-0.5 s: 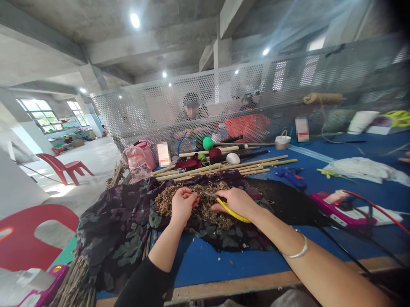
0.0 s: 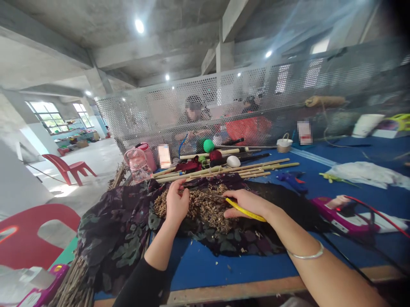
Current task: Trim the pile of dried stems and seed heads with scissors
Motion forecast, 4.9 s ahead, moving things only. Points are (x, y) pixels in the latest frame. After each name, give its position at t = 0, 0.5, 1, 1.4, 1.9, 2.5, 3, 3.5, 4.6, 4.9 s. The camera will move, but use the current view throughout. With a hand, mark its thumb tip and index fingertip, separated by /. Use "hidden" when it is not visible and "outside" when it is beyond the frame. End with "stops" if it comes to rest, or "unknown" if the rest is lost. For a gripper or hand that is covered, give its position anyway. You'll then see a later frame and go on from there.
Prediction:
yellow-handled scissors: (231, 202) (239, 184) (236, 187) (220, 201) (218, 206) (217, 204) (218, 206) (217, 205) (218, 206) (224, 204)
left hand: (186, 188)/(187, 180) (206, 191)/(209, 190) (198, 187)/(200, 188) (203, 190)/(204, 195) (206, 196)/(208, 197) (203, 193)/(205, 198) (202, 194)/(204, 199) (199, 192)/(200, 198) (199, 196)/(202, 201) (192, 195)/(192, 203)
right hand: (226, 215)/(223, 200) (227, 191)/(229, 179) (225, 191)/(226, 180) (211, 210)/(212, 191) (206, 218)/(208, 195) (207, 213)/(208, 196) (207, 212)/(209, 199) (208, 207)/(211, 200) (208, 213)/(213, 203) (217, 216)/(215, 194)

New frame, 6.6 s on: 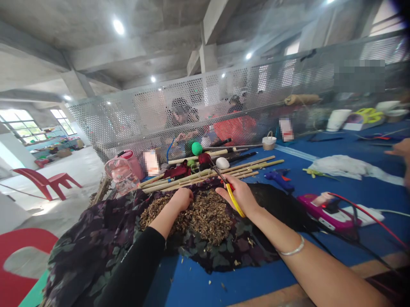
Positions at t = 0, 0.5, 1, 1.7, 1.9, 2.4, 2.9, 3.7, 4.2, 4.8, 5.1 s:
yellow-handled scissors: (228, 188) (227, 189) (225, 191) (223, 193) (223, 193) (222, 194) (220, 194) (220, 198) stops
left hand: (191, 200)/(194, 201) (185, 194)/(189, 194) (186, 202)/(189, 197) (185, 200)/(187, 196) (183, 199)/(187, 192) (187, 195)/(188, 193) (182, 198)/(184, 195) (181, 207)/(181, 199) (189, 221)/(194, 221) (183, 213)/(188, 210) (190, 222)/(189, 215)
right hand: (217, 188)/(219, 179) (216, 190)/(218, 179) (215, 192)/(216, 181) (213, 194)/(214, 183) (213, 194)/(214, 183) (213, 195)/(213, 184) (211, 197)/(212, 186) (210, 200)/(210, 188) stops

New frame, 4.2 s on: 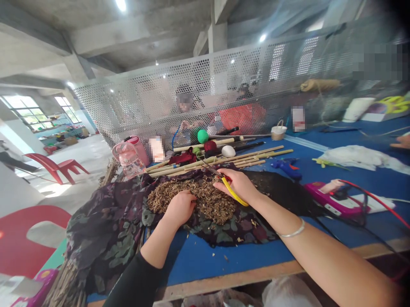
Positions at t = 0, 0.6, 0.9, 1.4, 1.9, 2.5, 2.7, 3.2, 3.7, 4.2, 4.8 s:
yellow-handled scissors: (226, 182) (225, 182) (225, 182) (223, 183) (217, 187) (210, 196) stops
left hand: (194, 203)/(198, 203) (189, 195)/(193, 193) (195, 204)/(194, 197) (192, 198)/(194, 200) (194, 184)/(195, 189) (197, 187)/(198, 187) (197, 188)/(198, 187) (194, 187)/(196, 194) (193, 189)/(195, 187) (192, 189)/(196, 193) (189, 184)/(192, 186)
right hand: (216, 184)/(216, 173) (216, 184)/(216, 174) (216, 185)/(216, 174) (215, 184)/(215, 174) (209, 191)/(210, 177) (201, 210)/(202, 184) (200, 211)/(201, 185) (200, 207)/(203, 192) (200, 208)/(201, 185) (201, 206)/(203, 189) (202, 203)/(203, 184)

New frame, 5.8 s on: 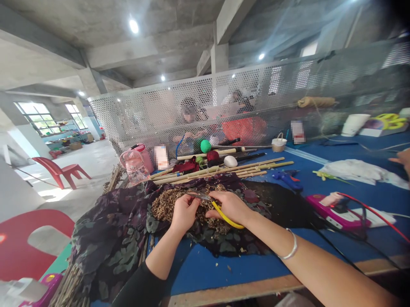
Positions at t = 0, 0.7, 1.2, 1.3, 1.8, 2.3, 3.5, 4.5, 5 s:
yellow-handled scissors: (216, 206) (218, 198) (219, 199) (218, 198) (217, 200) (214, 205) stops
left hand: (200, 198)/(202, 198) (184, 199)/(186, 201) (189, 208)/(193, 206) (190, 207)/(193, 206) (189, 192)/(192, 200) (202, 197)/(205, 204) (199, 199)/(200, 208) (196, 200)/(198, 208) (196, 197)/(200, 200)
right hand: (207, 214)/(209, 201) (211, 201)/(212, 189) (210, 201)/(212, 189) (210, 202)/(212, 189) (210, 203)/(210, 190) (206, 218)/(206, 194) (206, 210)/(208, 201) stops

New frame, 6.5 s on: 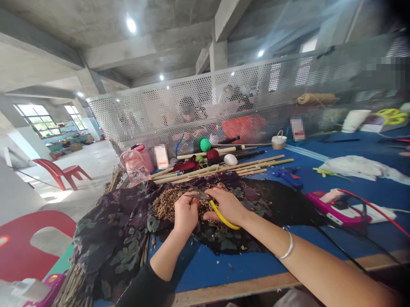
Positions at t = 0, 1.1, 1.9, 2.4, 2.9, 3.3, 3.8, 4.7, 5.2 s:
yellow-handled scissors: (214, 206) (215, 204) (224, 186) (225, 192) (225, 193) (225, 193) (224, 194) (221, 197) (221, 196)
left hand: (196, 197)/(200, 196) (198, 198)/(200, 203) (187, 195)/(188, 197) (186, 196)/(187, 198) (185, 193)/(190, 189) (204, 195)/(202, 195) (197, 186)/(198, 186) (180, 193)/(182, 190) (187, 202)/(189, 200)
right hand: (204, 216)/(204, 195) (206, 209)/(210, 203) (215, 186)/(217, 177) (215, 191)/(216, 186) (214, 192)/(216, 187) (214, 193)/(216, 187) (213, 193)/(215, 189) (210, 197)/(212, 192) (212, 197)/(212, 192)

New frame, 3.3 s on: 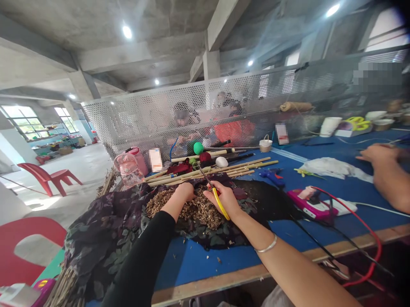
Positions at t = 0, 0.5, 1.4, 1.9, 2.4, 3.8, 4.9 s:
yellow-handled scissors: (215, 193) (214, 194) (211, 196) (211, 196) (211, 196) (210, 195) (202, 205)
left hand: (196, 196)/(195, 195) (189, 188)/(191, 187) (173, 193)/(175, 191) (180, 203)/(182, 200) (174, 206)/(175, 205) (188, 192)/(186, 188) (191, 193)/(193, 194)
right hand: (205, 193)/(207, 187) (204, 193)/(206, 190) (201, 197)/(203, 192) (203, 197)/(204, 192) (201, 197)/(203, 192) (202, 196)/(202, 191) (192, 213)/(196, 191)

